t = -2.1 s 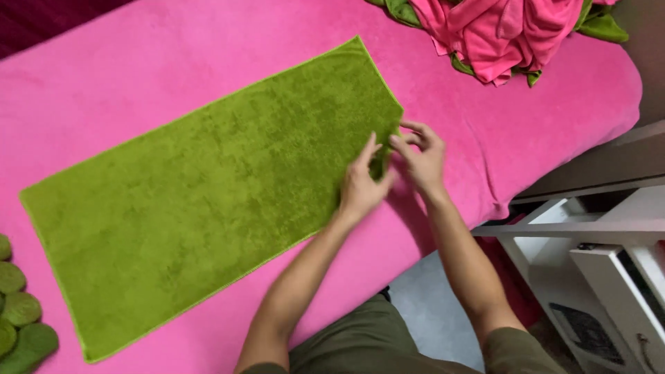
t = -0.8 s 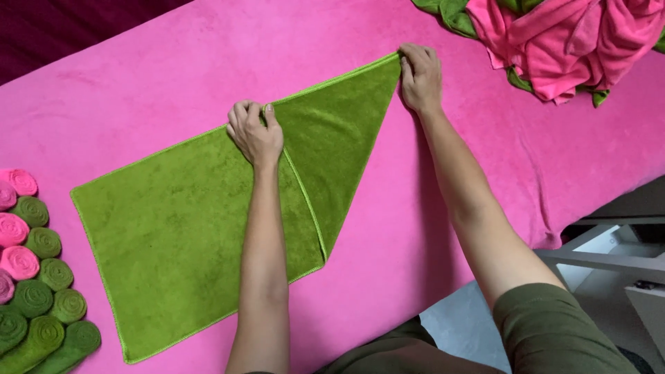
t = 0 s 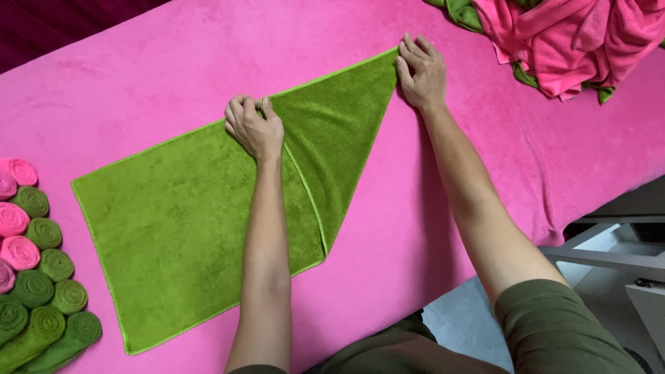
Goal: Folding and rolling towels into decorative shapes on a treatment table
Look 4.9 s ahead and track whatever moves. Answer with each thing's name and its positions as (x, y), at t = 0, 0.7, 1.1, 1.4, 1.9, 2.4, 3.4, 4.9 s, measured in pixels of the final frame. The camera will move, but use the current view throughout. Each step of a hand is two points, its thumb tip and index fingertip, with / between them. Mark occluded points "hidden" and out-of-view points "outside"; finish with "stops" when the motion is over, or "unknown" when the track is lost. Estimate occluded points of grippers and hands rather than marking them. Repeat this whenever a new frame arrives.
green towel: (226, 208) (229, 204) (229, 206) (236, 198) stops
left hand: (266, 101)/(259, 105) (263, 101)/(254, 103) (264, 101)/(256, 104) (285, 135)/(270, 132) (303, 156)/(270, 140) (296, 162)/(273, 142) (399, 113)/(377, 82) (339, 266)/(335, 255)
right hand: (396, 57)/(398, 40) (399, 55)/(404, 32) (394, 61)/(396, 43) (395, 62)/(396, 43) (395, 61)/(395, 42) (397, 61)/(393, 47) (395, 54)/(392, 42) (386, 103)/(392, 73)

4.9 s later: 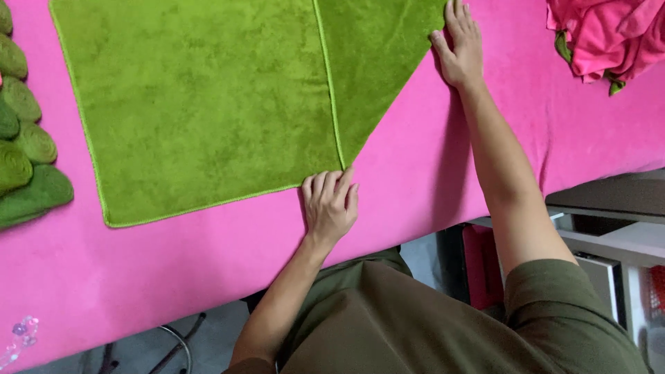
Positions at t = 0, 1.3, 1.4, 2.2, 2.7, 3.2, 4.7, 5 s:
green towel: (255, 88) (255, 88) (255, 88) (255, 88) (259, 84) (262, 74) (282, 34) (283, 38)
left hand: (354, 183)/(353, 170) (359, 193)/(348, 168) (359, 192)/(347, 168) (273, 194)/(256, 173) (113, 229)/(112, 213) (85, 175)/(89, 170) (71, 88)/(50, 83) (86, 101)/(81, 106)
right hand: (434, 30)/outside (441, 33)/(460, 11) (437, 45)/(460, 18) (346, 184)/(341, 172) (343, 175)/(341, 169) (349, 140)/(349, 140) (384, 34)/(393, 25) (398, 58)/(402, 61)

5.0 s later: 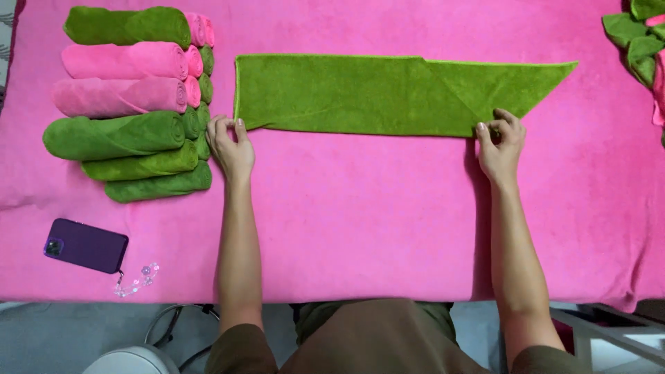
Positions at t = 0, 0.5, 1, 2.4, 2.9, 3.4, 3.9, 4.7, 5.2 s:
left hand: (238, 120)/(234, 124) (232, 126)/(227, 128) (332, 95)/(326, 80) (289, 76)/(261, 55) (289, 73)/(261, 51) (289, 83)/(272, 67) (278, 100)/(251, 82) (275, 102)/(249, 83) (273, 103)/(246, 83)
right hand: (480, 123)/(484, 126) (481, 123)/(485, 132) (414, 99)/(427, 85) (454, 144)/(489, 126) (379, 92)/(409, 64) (378, 94)/(407, 67) (395, 116)/(421, 89) (501, 178)/(495, 157) (502, 131)/(497, 122)

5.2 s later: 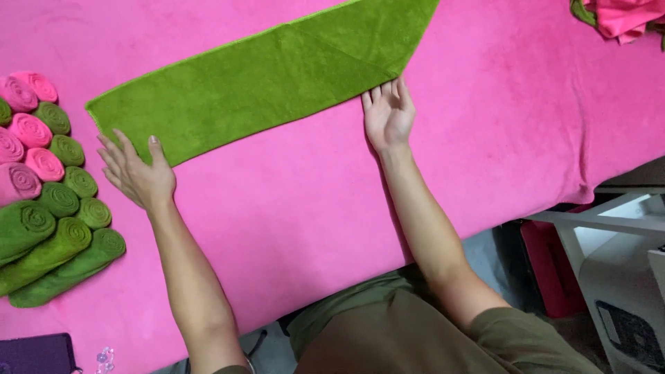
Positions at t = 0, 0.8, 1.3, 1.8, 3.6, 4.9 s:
green towel: (265, 81) (257, 83) (254, 85) (413, 156) (243, 116) (242, 134)
left hand: (152, 138)/(111, 129) (166, 175)/(153, 135) (166, 177)/(170, 146) (341, 229)/(349, 210) (246, 251)/(269, 232) (267, 267)/(253, 260)
right hand: (397, 77)/(391, 69) (377, 53)/(362, 42) (402, 18)/(380, 5) outside outside (333, 235)/(344, 224)

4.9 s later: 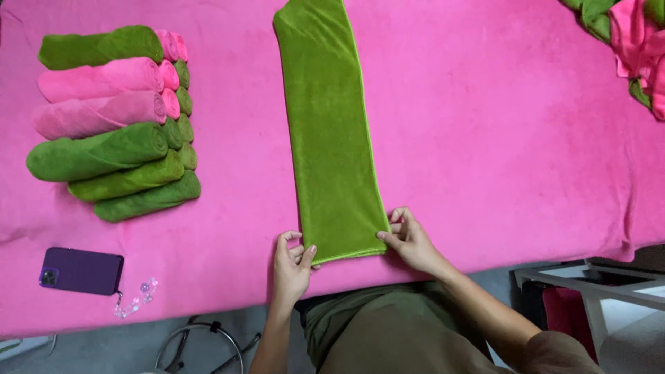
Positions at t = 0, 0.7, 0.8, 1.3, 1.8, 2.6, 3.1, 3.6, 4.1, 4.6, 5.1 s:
green towel: (328, 125) (338, 146) (340, 137) (335, 132) (334, 146) (329, 145) (330, 145) (322, 150) stops
left hand: (313, 248)/(302, 239) (334, 273)/(323, 276) (330, 248)/(320, 253) (310, 212)/(295, 202) (319, 220)/(302, 206) (319, 227)/(302, 213) (322, 232)/(305, 215) (314, 199)/(318, 179) (338, 202)/(324, 176) (337, 202)/(323, 176) (328, 248)/(319, 225)
right hand: (380, 234)/(394, 226) (409, 253)/(420, 244) (412, 231)/(420, 222) (398, 199)/(404, 183) (395, 203)/(400, 179) (316, 200)/(309, 175) (311, 200)/(305, 173) (325, 195)/(311, 171) (343, 196)/(345, 167) (356, 188)/(364, 156) (316, 206)/(304, 180)

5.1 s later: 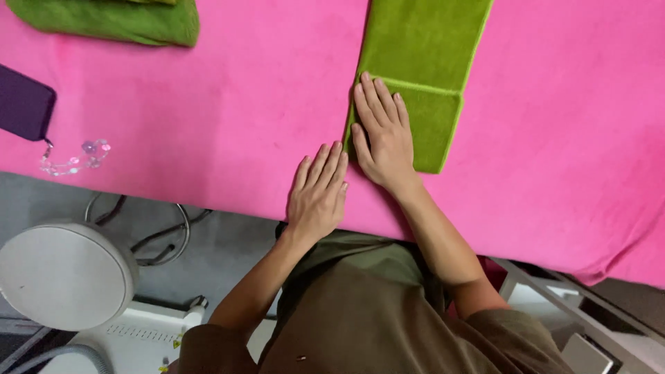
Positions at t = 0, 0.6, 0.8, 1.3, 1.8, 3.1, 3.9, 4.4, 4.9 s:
green towel: (418, 73) (418, 73) (418, 73) (432, 85) (434, 88) (426, 80) (431, 70) stops
left hand: (346, 182)/(348, 152) (345, 179)/(345, 157) (349, 179)/(345, 157) (354, 161)/(365, 159) (355, 150)/(367, 149) (361, 149)/(364, 137) (363, 121)/(352, 112) (367, 117)/(369, 104) (374, 130)/(376, 113)
right hand: (352, 126)/(354, 86) (352, 126)/(354, 85) (352, 127)/(357, 86) (416, 174)/(420, 164) (432, 156)/(430, 152) (431, 161)/(434, 148) (439, 130)/(447, 130) (424, 141)/(417, 137) (422, 130)/(421, 128)

